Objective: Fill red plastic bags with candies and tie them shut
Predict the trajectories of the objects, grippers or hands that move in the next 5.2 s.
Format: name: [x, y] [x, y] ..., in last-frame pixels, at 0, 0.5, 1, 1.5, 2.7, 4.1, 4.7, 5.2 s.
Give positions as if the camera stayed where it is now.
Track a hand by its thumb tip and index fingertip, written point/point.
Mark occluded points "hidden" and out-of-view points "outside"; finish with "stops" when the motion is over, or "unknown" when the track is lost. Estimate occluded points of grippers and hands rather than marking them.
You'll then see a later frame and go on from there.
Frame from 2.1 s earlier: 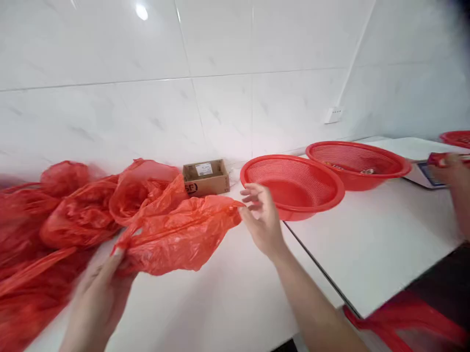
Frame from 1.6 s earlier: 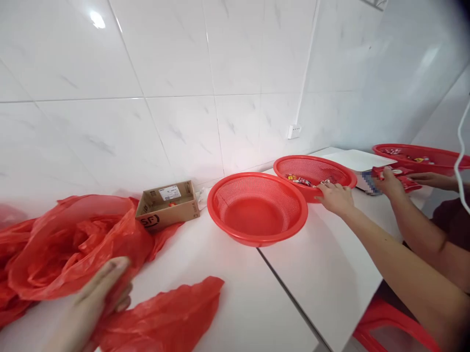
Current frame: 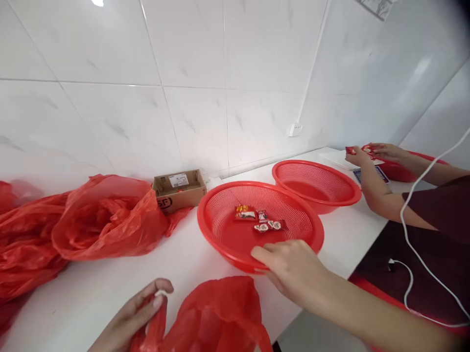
red plastic bag: hidden [179, 350] [194, 323] [209, 314] [219, 336] [206, 317] [204, 324] [203, 324]
red plastic colander basket: [259, 225] [254, 214] stops
red and gold candy packet: [245, 213] [245, 213] [245, 213] [245, 213] [240, 199] [228, 295] stops
dark red candy packet with white label: [261, 228] [261, 228] [261, 228] [261, 228] [261, 228] hidden [247, 207] [178, 333]
right hand: [276, 265]/[265, 266] [212, 347]/[206, 350] [230, 323]/[227, 301] [240, 294]/[229, 286] [239, 209]/[237, 200] unknown

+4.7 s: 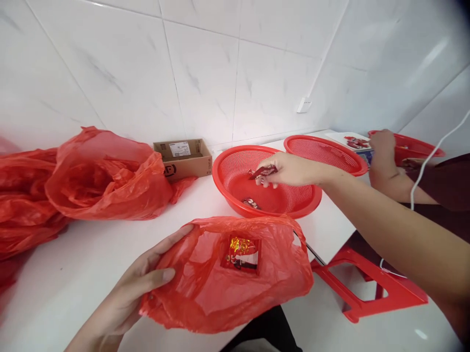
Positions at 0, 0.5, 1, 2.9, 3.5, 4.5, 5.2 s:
dark red candy packet with white label: [264, 172] [199, 284] stops
dark red candy packet with white label: [251, 203] hidden hidden [210, 276] stops
small red wrapped candy: [265, 180] [265, 180] [265, 180] [267, 183] [242, 188] [218, 243] [218, 243]
small red and white wrapped candy: [253, 175] [253, 175] [253, 175] [253, 175] hidden hidden [230, 189]
left hand: [174, 264]/[192, 228] [173, 263]/[188, 224] [173, 264]/[188, 225] [169, 267]/[184, 224] stops
right hand: [263, 182]/[258, 187] [227, 206]/[225, 198] unknown

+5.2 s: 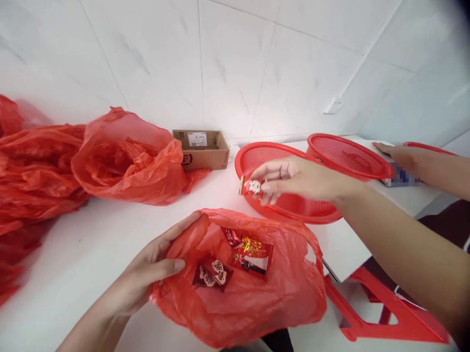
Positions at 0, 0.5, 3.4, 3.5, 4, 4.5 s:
red plastic bag: [241, 277] [242, 288] [283, 343] [289, 350] [248, 294] [237, 267]
small red and white wrapped candy: [251, 187] [233, 245] hidden hidden hidden hidden
left hand: [186, 255]/[201, 214] [186, 275]/[185, 214] [288, 258]/[281, 212] [288, 258]/[281, 212] [270, 185]/[262, 209] [216, 230]/[235, 242]
right hand: [259, 191]/[249, 187] [299, 248]/[289, 229] unknown

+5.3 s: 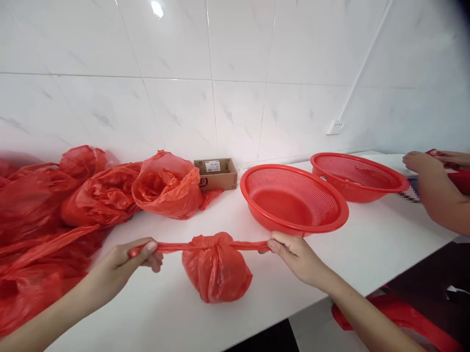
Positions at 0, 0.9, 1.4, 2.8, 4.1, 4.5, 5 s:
red plastic bag: [217, 268] [221, 277] [222, 262] [229, 276] [229, 269] [244, 271] [61, 313]
left hand: [162, 241]/[161, 263] [211, 251]/[204, 270] [210, 242]/[209, 256] [231, 255]/[234, 255] [204, 229]/[209, 235] [248, 260]/[245, 251] [74, 299]/[87, 290]
right hand: [266, 240]/[277, 256] [245, 258]/[238, 259] [247, 248]/[237, 243] [244, 259]/[243, 253] [278, 247]/[272, 255] [279, 252]/[280, 243] unknown

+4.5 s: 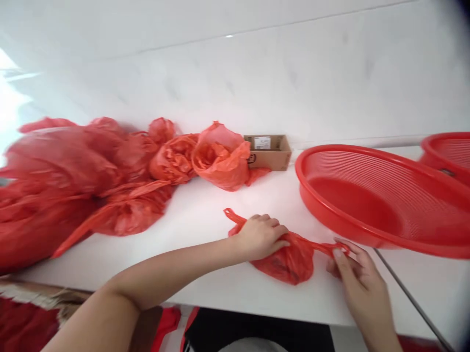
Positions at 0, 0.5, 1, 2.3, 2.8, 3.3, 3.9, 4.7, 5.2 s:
red plastic bag: [283, 254] [146, 235] [108, 235] hidden hidden hidden hidden hidden hidden
red plastic colander basket: [449, 156] [449, 156] [449, 156] [449, 156] [449, 156] [449, 156] [449, 156] [449, 156] outside
open red bag stuffed with bags: [222, 157] [222, 157] [222, 157] hidden hidden hidden [213, 166] [213, 155] [213, 155]
red plastic bag: hidden hidden hidden hidden hidden hidden [203, 97] [279, 213] [241, 199]
left hand: [291, 246]/[287, 236] [153, 229]/[160, 226] [104, 220]/[124, 208] unknown

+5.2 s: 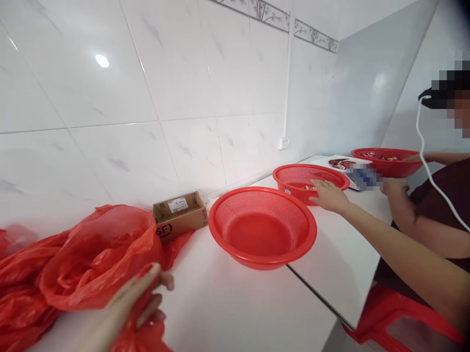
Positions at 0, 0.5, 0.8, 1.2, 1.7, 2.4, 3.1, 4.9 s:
red plastic colander basket: [262, 227] [268, 218] [278, 202] [308, 182] stops
red plastic colander basket: [310, 183] [313, 172] [322, 154] [257, 183] [258, 218] [270, 220] stops
red plastic bag: [141, 328] [224, 288] [257, 289] [257, 307] outside outside [197, 324] [200, 307]
left hand: [162, 268]/[157, 277] [244, 250]/[230, 235] [266, 237]/[251, 220] [273, 259]/[265, 246] [211, 317]/[222, 317] [184, 277]/[191, 273] [164, 286]/[177, 277] [115, 344]/[150, 277]
right hand: [312, 196]/[311, 183] [320, 187]/[312, 182] [326, 166]/[314, 164] [300, 211]/[275, 211] [275, 261]/[253, 262] [276, 246]/[258, 236] [232, 286]/[215, 274] [246, 312]/[216, 268]

